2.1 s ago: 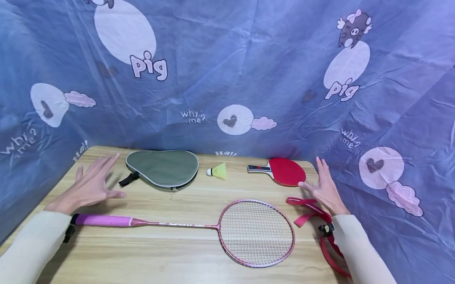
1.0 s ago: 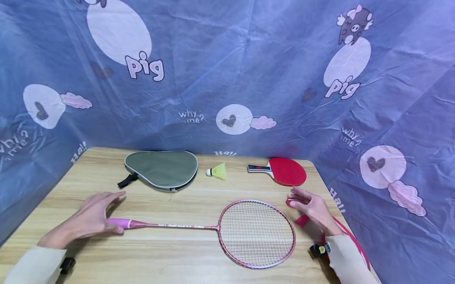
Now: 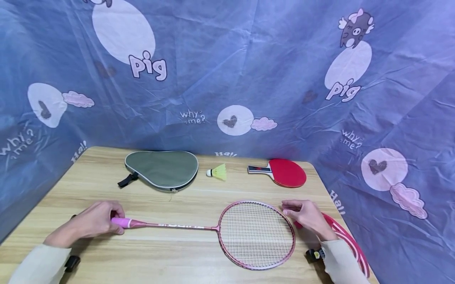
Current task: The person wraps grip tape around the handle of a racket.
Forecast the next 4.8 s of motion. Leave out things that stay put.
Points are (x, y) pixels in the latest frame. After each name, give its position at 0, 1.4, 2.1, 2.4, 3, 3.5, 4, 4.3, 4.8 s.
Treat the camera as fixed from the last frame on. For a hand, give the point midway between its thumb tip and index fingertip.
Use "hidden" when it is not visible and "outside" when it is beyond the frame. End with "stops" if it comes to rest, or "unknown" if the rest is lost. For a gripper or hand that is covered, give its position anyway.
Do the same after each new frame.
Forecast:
pink badminton racket: (199, 227) (209, 215) (215, 211) (218, 211) (222, 210) (220, 210) (218, 209) (219, 209) (221, 204)
left hand: (125, 231) (134, 219) (137, 226) (140, 230) (159, 236) (173, 238) (164, 239) (161, 241) (164, 246)
right hand: (287, 210) (299, 196) (303, 183) (305, 177) (304, 167) (301, 163) (300, 162) (299, 161) (309, 153)

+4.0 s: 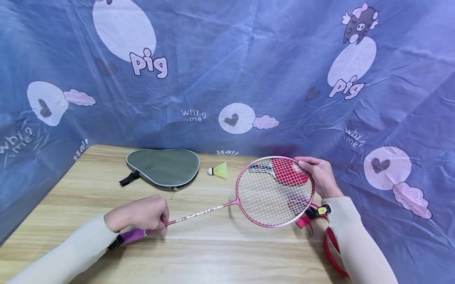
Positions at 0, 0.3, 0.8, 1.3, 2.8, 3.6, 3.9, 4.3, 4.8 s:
pink badminton racket: (219, 207) (219, 208) (222, 202) (228, 197) (166, 150) (149, 157) (149, 163) (155, 158) (155, 161)
left hand: (165, 237) (162, 240) (165, 245) (181, 254) (211, 207) (214, 187) (216, 186) (220, 188) (225, 191)
right hand: (302, 161) (301, 160) (311, 152) (323, 144) (237, 207) (234, 203) (237, 200) (240, 201) (240, 205)

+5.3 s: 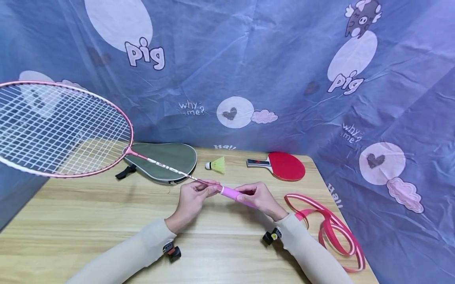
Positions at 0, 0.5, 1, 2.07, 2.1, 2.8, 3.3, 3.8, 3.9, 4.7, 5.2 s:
pink badminton racket: (149, 160) (148, 162) (145, 164) stops
red grip tape strip: (328, 222) (328, 222) (328, 222) (324, 232) (324, 232) (320, 216) (319, 214) (310, 206) (307, 203) (333, 211) (324, 205)
right hand: (239, 197) (240, 195) (292, 186) (310, 214) (310, 213) (313, 188) (317, 179) (302, 161) (297, 157) (232, 176) (225, 190)

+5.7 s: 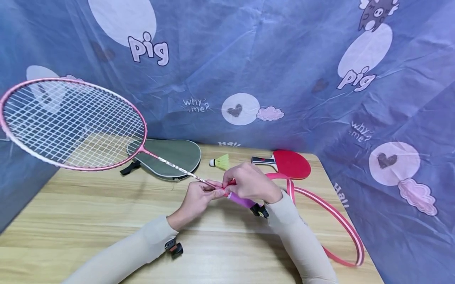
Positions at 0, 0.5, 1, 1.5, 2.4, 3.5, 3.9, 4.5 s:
pink badminton racket: (161, 159) (160, 157) (152, 167) (153, 162) (154, 161) (153, 164) (151, 165) (159, 167)
left hand: (229, 191) (227, 190) (226, 187) (226, 186) (225, 185) (221, 182) (221, 182) (225, 188)

